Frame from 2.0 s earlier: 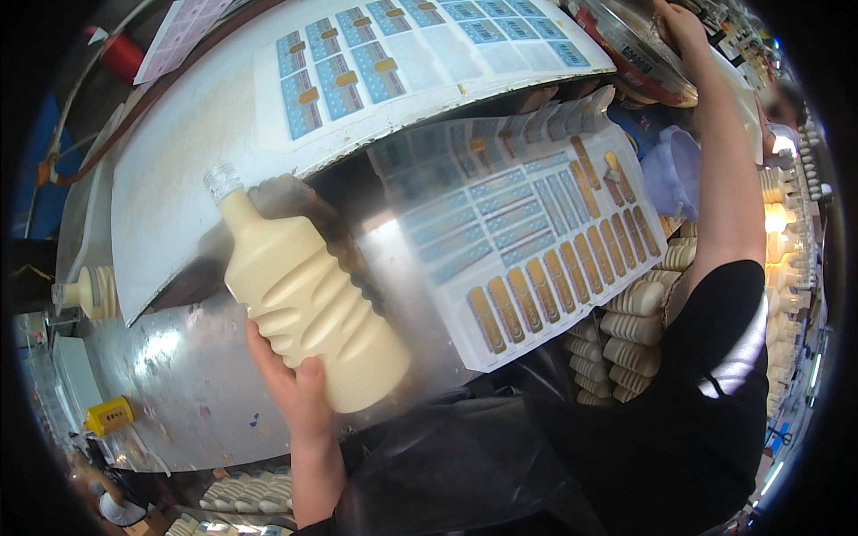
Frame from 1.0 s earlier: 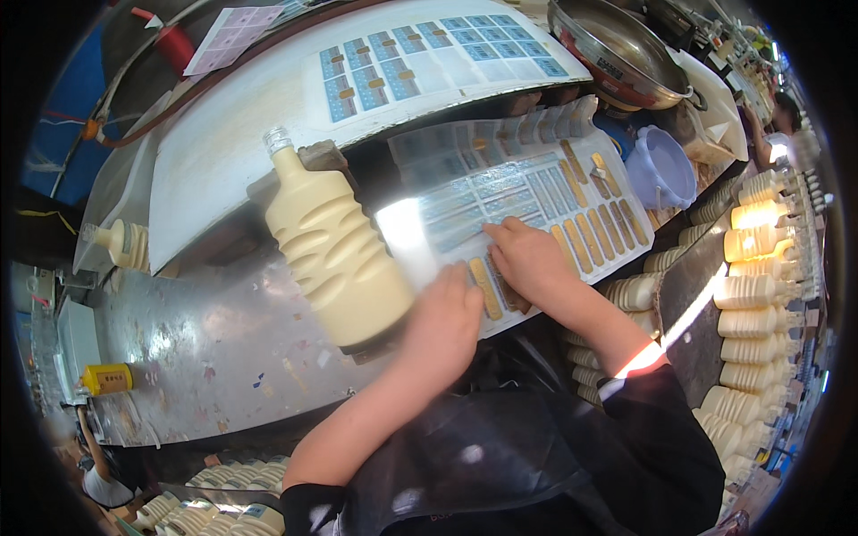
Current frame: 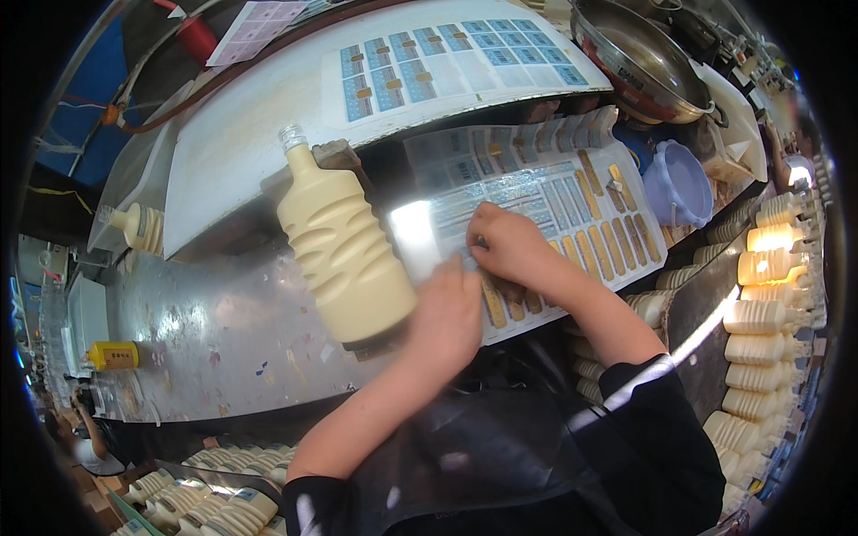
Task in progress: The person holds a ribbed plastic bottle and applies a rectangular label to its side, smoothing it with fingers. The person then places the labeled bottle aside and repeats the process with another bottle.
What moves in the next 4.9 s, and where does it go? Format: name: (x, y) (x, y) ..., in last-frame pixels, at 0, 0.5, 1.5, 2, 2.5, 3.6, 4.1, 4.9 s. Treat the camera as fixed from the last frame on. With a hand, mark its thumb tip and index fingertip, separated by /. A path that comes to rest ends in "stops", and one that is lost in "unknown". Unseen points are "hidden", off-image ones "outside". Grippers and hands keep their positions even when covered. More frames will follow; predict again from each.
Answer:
long blue strip label: (469, 252) (478, 271) (321, 210) (334, 207) (334, 209) (335, 219) (333, 218) (322, 219)
flat brown scraper: (511, 288) (531, 339) (402, 267) (401, 263) (396, 260) (408, 260) (418, 244) (414, 285)
left hand: (464, 303)/(471, 276) (471, 277)/(469, 262) (293, 223)/(294, 227) (306, 213)/(301, 206) (303, 216)/(298, 207) (298, 225)/(294, 213) (293, 232)/(287, 212) (320, 254)/(302, 221)
right hand: (475, 247)/(472, 234) (483, 278)/(487, 265) (350, 196)/(359, 197) (363, 194)/(370, 196) (362, 197)/(367, 198) (360, 189)/(369, 185) (372, 177)/(373, 181) (383, 213)/(367, 194)

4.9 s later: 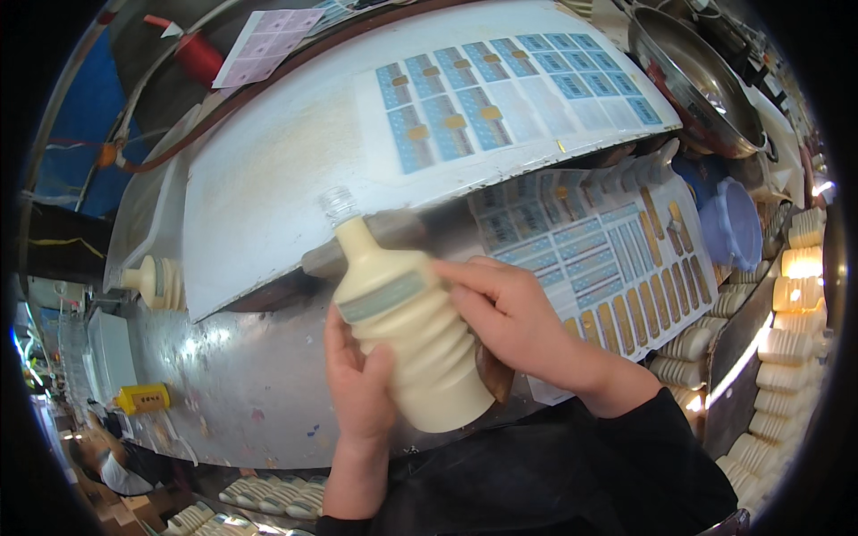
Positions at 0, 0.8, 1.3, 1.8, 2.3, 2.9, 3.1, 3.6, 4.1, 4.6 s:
long blue strip label: (383, 296) (402, 285) (404, 285) (402, 286) (408, 282) (409, 282) (405, 284) (383, 291) (386, 292) (391, 292)
flat brown scraper: (495, 371) (500, 329) (494, 335) (495, 332) (493, 323) (515, 324) (509, 324) (492, 335) (485, 341) (486, 337)
left hand: (386, 339)/(353, 287) (362, 312)/(341, 278) (359, 296)/(352, 275) (353, 297)/(350, 274) (352, 299)/(352, 271) (344, 299)/(353, 272) (354, 293)/(353, 274) (320, 304)/(332, 279) (343, 301)/(335, 280) (352, 295)/(342, 277)
right hand: (458, 289)/(435, 262) (436, 265)/(432, 245) (429, 270)/(431, 246) (428, 265)/(431, 242) (438, 258)/(436, 242) (454, 246)/(435, 234) (450, 248)/(427, 237) (440, 263)/(414, 249) (417, 270)/(419, 254) (418, 270)/(424, 254)

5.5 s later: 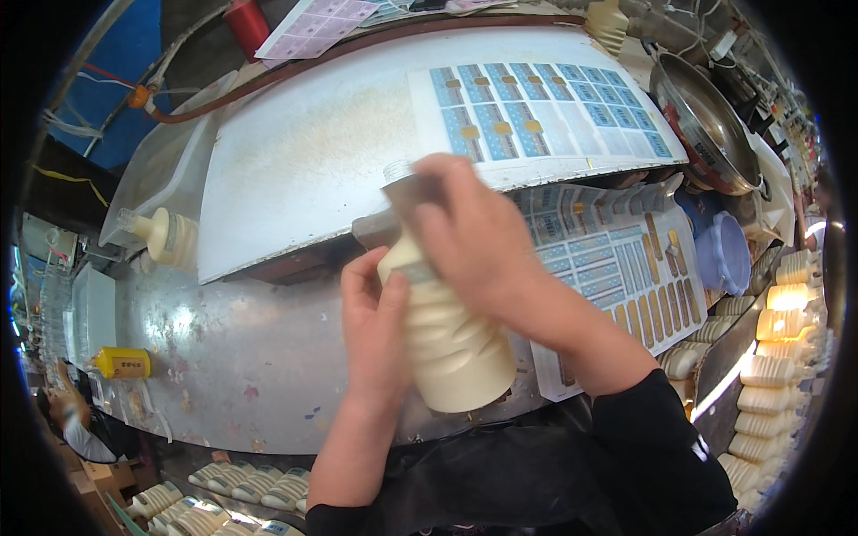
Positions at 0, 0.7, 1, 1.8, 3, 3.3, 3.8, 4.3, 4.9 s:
long blue strip label: (420, 273) (428, 268) (433, 267) (438, 263) (420, 270) (402, 276) (403, 280) (433, 266) (442, 264)
flat brown scraper: (416, 208) (471, 205) (457, 208) (411, 205) (502, 194) (520, 210) (526, 211) (519, 224) (507, 331)
left hand: (396, 272)/(385, 252) (429, 329)/(384, 266) (454, 325)/(386, 265) (479, 317)/(401, 266) (405, 295)/(377, 256) (400, 295)/(389, 257) (413, 304)/(398, 259) (451, 301)/(374, 258) (465, 305)/(389, 254)
right hand: (426, 210)/(425, 168) (482, 205)/(484, 169) (473, 202)/(464, 159) (427, 212)/(416, 168) (511, 198)/(514, 153) (531, 210)/(532, 163) (539, 212)/(539, 165) (531, 211)/(518, 182) (469, 270)/(469, 235)

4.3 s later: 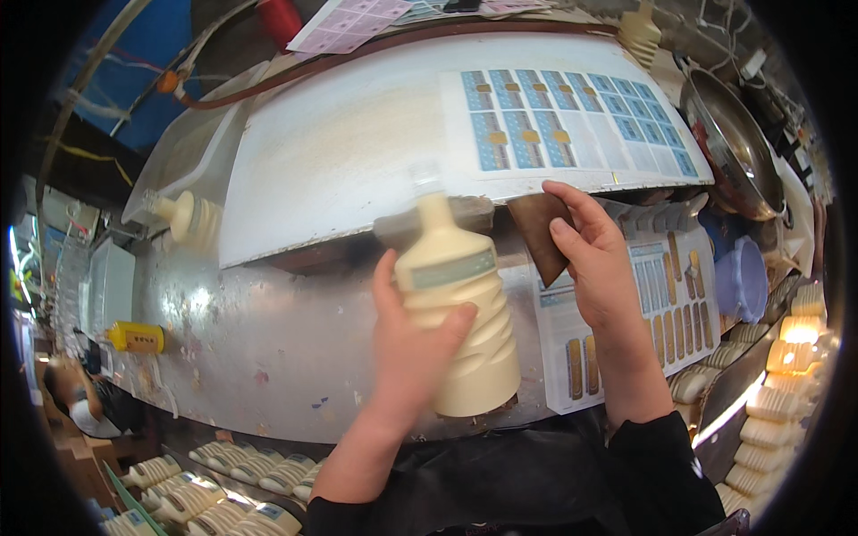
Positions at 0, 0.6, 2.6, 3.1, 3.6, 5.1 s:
flat brown scraper: (540, 233) (518, 340) (457, 233) (467, 233) (459, 218) (517, 323)
left hand: (466, 305)/(393, 257) (479, 310)/(409, 253) (483, 323)/(406, 256) (483, 321)/(408, 257) (479, 311)/(413, 257) (416, 266)/(422, 251)
right hand: (552, 222)/(542, 192) (486, 276)/(489, 242) (468, 221)/(488, 185) (474, 219)/(492, 178) (464, 200)/(472, 179) (480, 268)/(485, 246)

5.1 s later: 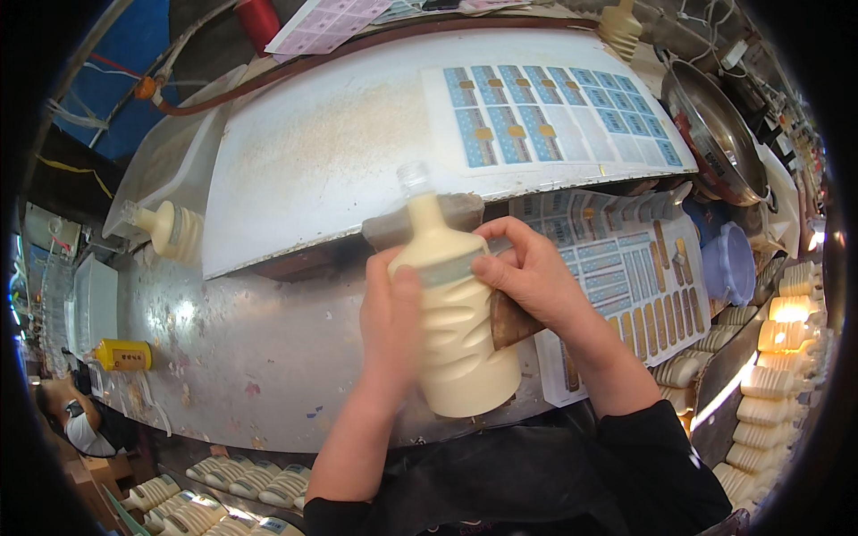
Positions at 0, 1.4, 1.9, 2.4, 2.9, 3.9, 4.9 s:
long blue strip label: (450, 269) (419, 264) (423, 261) (418, 266) (433, 245) stops
small blue rectangular label: hidden hidden hidden (597, 150) (507, 333) (467, 369) (467, 370)
flat brown scraper: (511, 319) hidden (598, 224) (621, 233) (560, 396) (525, 411) (526, 412)
left hand: (406, 267)/(410, 252) (459, 342)/(378, 284) (462, 379)/(389, 323) (461, 385)/(389, 328) (450, 388)/(406, 346) (455, 379)/(404, 337) (454, 378)/(404, 336)
right hand: (471, 266)/(474, 243) (478, 276)/(471, 245) (597, 168)/(594, 163) (609, 184)/(607, 165) (538, 350)/(533, 339) (489, 370)/(509, 321) (487, 369)/(505, 317)

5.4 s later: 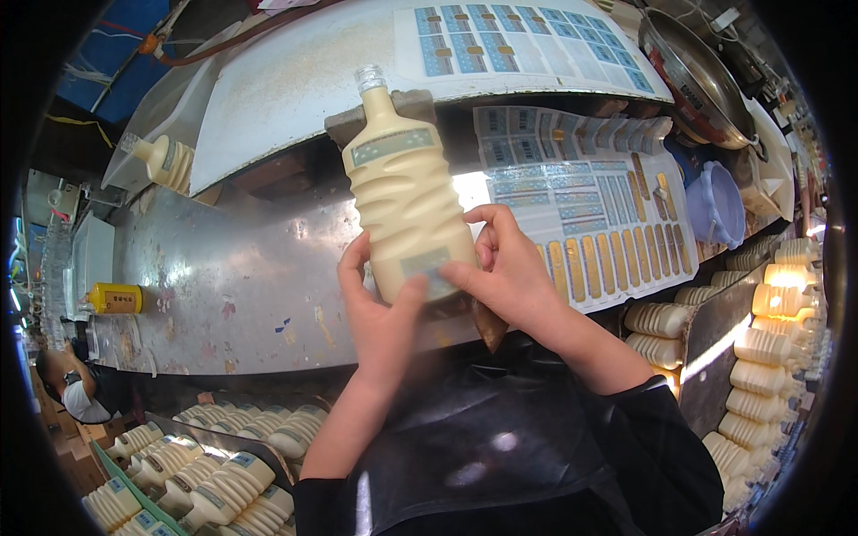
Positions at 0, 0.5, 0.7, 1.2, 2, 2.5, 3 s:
flat brown scraper: (489, 324) (488, 324) (493, 306) (431, 262) (454, 266) (436, 275) (417, 285)
left hand: (418, 279)/(366, 237) (419, 277)/(366, 236) (428, 282)/(364, 235) (403, 274)/(363, 236) (399, 260)/(366, 234) (362, 253)/(368, 234) (384, 270)/(365, 240)
right hand: (447, 270)/(472, 223) (445, 270)/(471, 221) (463, 249)/(472, 219) (458, 296)/(442, 280) (478, 286)/(468, 270) (421, 345)/(402, 325) (433, 295)/(428, 268)

